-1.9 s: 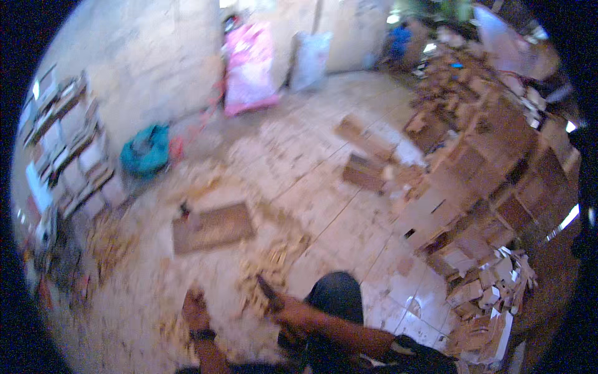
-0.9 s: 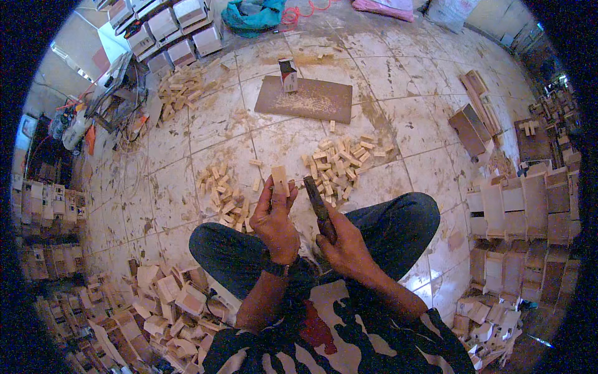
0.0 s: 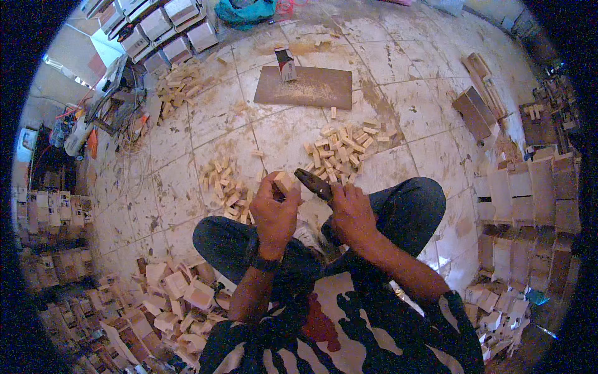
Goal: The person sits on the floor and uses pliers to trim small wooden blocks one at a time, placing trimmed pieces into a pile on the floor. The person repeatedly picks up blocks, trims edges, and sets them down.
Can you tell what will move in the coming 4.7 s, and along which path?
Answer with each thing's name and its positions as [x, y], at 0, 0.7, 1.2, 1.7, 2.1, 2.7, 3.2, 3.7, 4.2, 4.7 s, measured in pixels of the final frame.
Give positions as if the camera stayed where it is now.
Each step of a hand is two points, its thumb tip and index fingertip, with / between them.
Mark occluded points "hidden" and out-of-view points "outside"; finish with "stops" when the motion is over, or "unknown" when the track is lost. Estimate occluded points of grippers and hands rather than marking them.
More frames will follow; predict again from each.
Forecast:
dark metal pliers: [319, 187] [314, 201] [315, 202] [318, 203] [317, 201] [319, 197] [314, 198] [315, 199] [357, 168] [380, 162]
small wooden block: [284, 183] [277, 190] [281, 192] [283, 193] [280, 195] [279, 195] [277, 195] [280, 196] [290, 195] hidden
left hand: [296, 187]/[283, 177] [288, 191]/[282, 181] [294, 195]/[282, 182] [295, 198]/[285, 185] [292, 198]/[284, 188] [287, 192]/[288, 191] [286, 194]/[284, 194] [290, 194]/[289, 193] [298, 191]/[295, 190] [255, 192]/[247, 188]
right hand: [336, 204]/[336, 187] [324, 236]/[316, 213] [330, 239]/[319, 210] [331, 232]/[323, 205] [341, 225]/[332, 200] [327, 227]/[327, 199] [333, 223]/[330, 195] [338, 217]/[333, 203] [345, 194]/[349, 185] [364, 182]/[368, 171]

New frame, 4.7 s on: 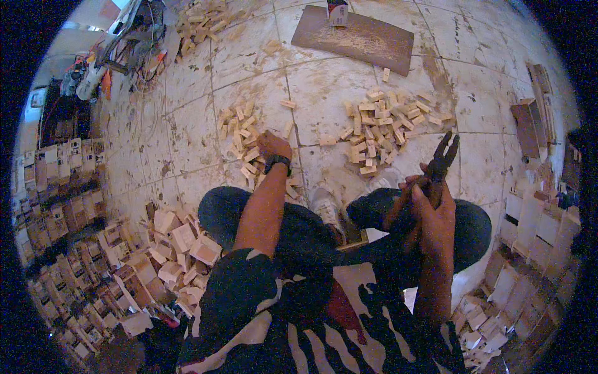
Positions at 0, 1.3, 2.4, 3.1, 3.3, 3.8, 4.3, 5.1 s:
dark metal pliers: [438, 168] [399, 172] [373, 199] [363, 185] [351, 203] [354, 205] [353, 199] [372, 180]
small wooden block: hidden [332, 178] [316, 196] [291, 185] [294, 191] [300, 192] [302, 191] [306, 191]
left hand: [279, 143]/[271, 138] [313, 178]/[331, 162] [338, 198]/[332, 190] [311, 180]/[309, 180] [315, 186]/[312, 184] [322, 189]/[318, 188] [324, 188]/[318, 189] [320, 184]/[322, 188]
right hand: [415, 188]/[421, 171] [376, 211]/[386, 189] [372, 235]/[379, 221] [356, 222]/[360, 198] [350, 250]/[347, 226] [353, 253]/[351, 215] [356, 241]/[356, 214] [367, 213]/[375, 188]

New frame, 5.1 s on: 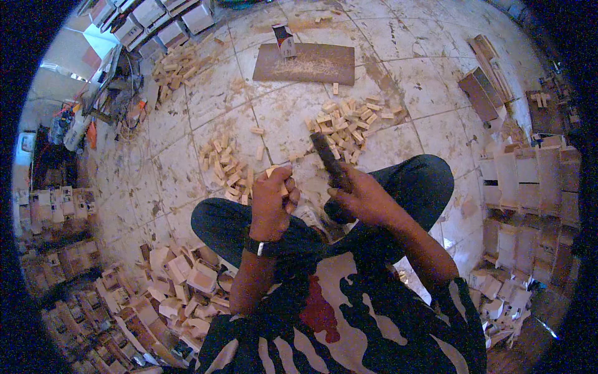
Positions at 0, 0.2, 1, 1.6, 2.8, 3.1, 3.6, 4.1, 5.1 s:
dark metal pliers: [331, 163] [365, 135] [387, 125] [344, 155] [328, 173] [330, 169] [315, 158] [313, 175] [311, 178]
small wooden block: hidden hidden hidden [285, 143] [292, 161] [296, 162] [285, 155] [271, 161] [280, 167]
left hand: [287, 172]/[290, 176] [289, 168]/[293, 165] [253, 176]/[247, 174] [269, 139]/[288, 129] [283, 165]/[297, 147] [298, 164]/[300, 151] [292, 156]/[288, 153] [269, 157]/[276, 148] [281, 165]/[283, 157]
right hand: [333, 191]/[336, 169] [354, 165]/[357, 154] [373, 146]/[376, 132] [342, 184]/[346, 174] [329, 205]/[331, 188] [331, 201]/[335, 187] [338, 169]/[337, 153] [314, 209]/[311, 194] [321, 207]/[319, 189]

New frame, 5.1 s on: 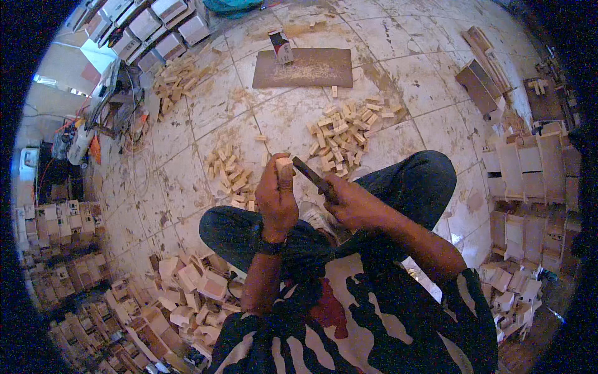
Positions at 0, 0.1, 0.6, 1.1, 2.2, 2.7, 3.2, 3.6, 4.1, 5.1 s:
dark metal pliers: [315, 178] [316, 176] [315, 169] [316, 170] [356, 140] [397, 124] [392, 125] [376, 135] [378, 138] [352, 158]
small wooden block: hidden hidden hidden hidden hidden hidden hidden [274, 137] [285, 146] [313, 171]
left hand: [285, 165]/[287, 158] [286, 164]/[287, 158] [285, 158]/[287, 152] [287, 159]/[288, 152] [282, 151]/[296, 149] [305, 149]/[296, 145] [241, 179]/[239, 183] [262, 128]/[274, 126] [281, 159]/[276, 160] [324, 157]/[324, 154]
right hand: [327, 205]/[324, 188] [329, 203]/[327, 187] [324, 201]/[326, 186] [324, 203]/[327, 187] [346, 168]/[348, 159] [382, 142]/[384, 130] [379, 145]/[381, 133] [366, 162]/[367, 150] [366, 160]/[370, 152] [333, 165]/[333, 170]

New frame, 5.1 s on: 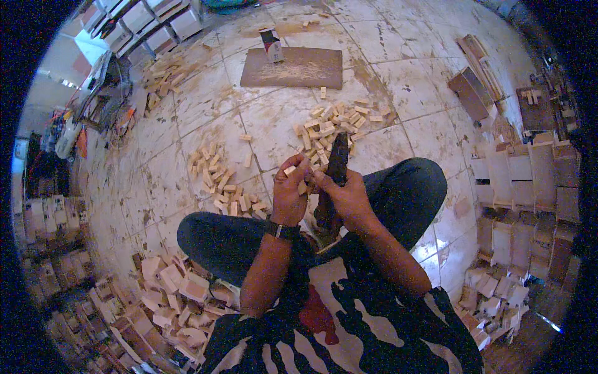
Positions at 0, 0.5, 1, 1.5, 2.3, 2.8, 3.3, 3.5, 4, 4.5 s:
dark metal pliers: [337, 166] [355, 199] [347, 237] [337, 227] [341, 187] [315, 215] [307, 219] [307, 218] [308, 214] [300, 213]
small wooden block: [296, 179] [301, 222] [296, 226] [307, 223] [295, 204] [270, 208] [274, 205] [274, 206] [276, 225] [279, 226]
left hand: [308, 164]/[308, 160] [296, 209]/[306, 196] [287, 224]/[300, 202] [305, 223]/[308, 204] [290, 207]/[295, 201] [266, 205]/[265, 202] [272, 209]/[265, 206] [277, 209]/[267, 204] [276, 213]/[280, 212] [271, 218]/[278, 224]
right hand: [317, 173]/[317, 177] [334, 210]/[334, 211] [335, 250]/[336, 240] [327, 240]/[333, 234] [328, 211]/[330, 201] [317, 244]/[314, 222] [310, 248]/[306, 228] [310, 248]/[307, 232] [326, 234]/[320, 219] [320, 213]/[316, 204]

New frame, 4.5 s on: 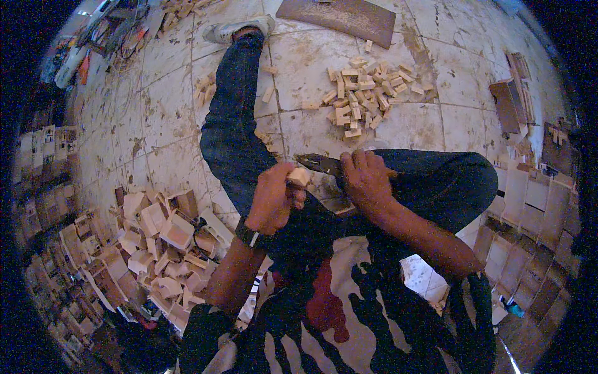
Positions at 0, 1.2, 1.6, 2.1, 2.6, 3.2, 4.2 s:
dark metal pliers: [325, 165] [330, 175] [331, 176] [331, 177] [329, 177] [331, 167] [429, 120]
small wooden block: [299, 177] [301, 190] [297, 186] [301, 185] [302, 186] [306, 178] hidden
left hand: [291, 164]/[299, 173] [302, 167]/[306, 175] [299, 166]/[302, 173] [301, 165]/[305, 168] [302, 165]/[306, 171] [301, 163]/[305, 164] [307, 130]/[303, 120]
right hand: [348, 172]/[346, 159] [343, 211]/[333, 178] [345, 211]/[330, 174] [346, 210]/[330, 175] [344, 207]/[333, 173] [343, 195]/[338, 168] [409, 143]/[414, 118]

